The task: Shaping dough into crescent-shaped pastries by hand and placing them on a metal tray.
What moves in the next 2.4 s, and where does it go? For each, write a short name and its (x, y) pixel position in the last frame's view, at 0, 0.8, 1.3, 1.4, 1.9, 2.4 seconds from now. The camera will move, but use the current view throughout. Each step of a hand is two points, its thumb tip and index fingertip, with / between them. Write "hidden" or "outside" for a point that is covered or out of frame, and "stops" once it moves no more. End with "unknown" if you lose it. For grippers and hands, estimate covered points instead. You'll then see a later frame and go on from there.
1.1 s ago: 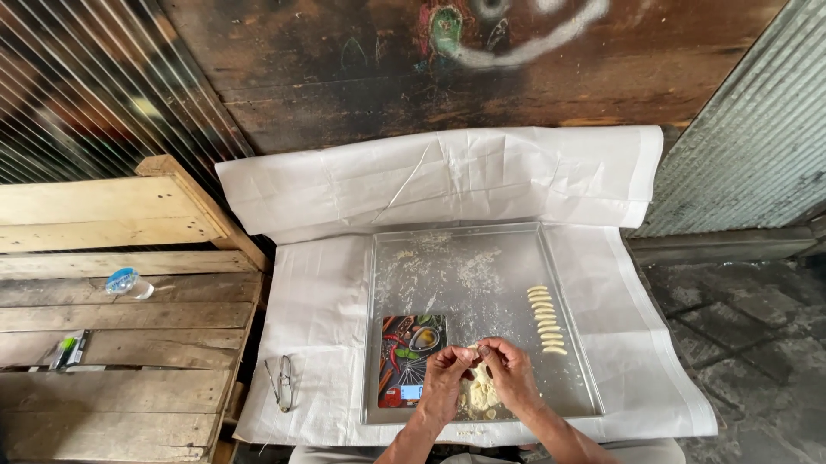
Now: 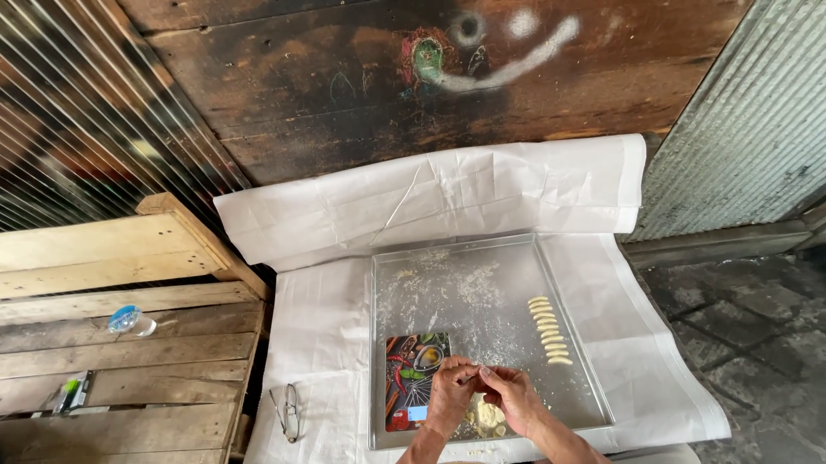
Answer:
left hand: (484, 377)/(486, 372) (473, 360)/(480, 359) (477, 358)/(471, 356) (476, 358)/(471, 352) (474, 361)/(479, 355) (485, 368)/(481, 359)
right hand: (481, 374)/(476, 376) (480, 358)/(475, 351) (481, 363)/(472, 358) (479, 364)/(471, 362) (482, 366)/(478, 365) (488, 363)/(483, 361)

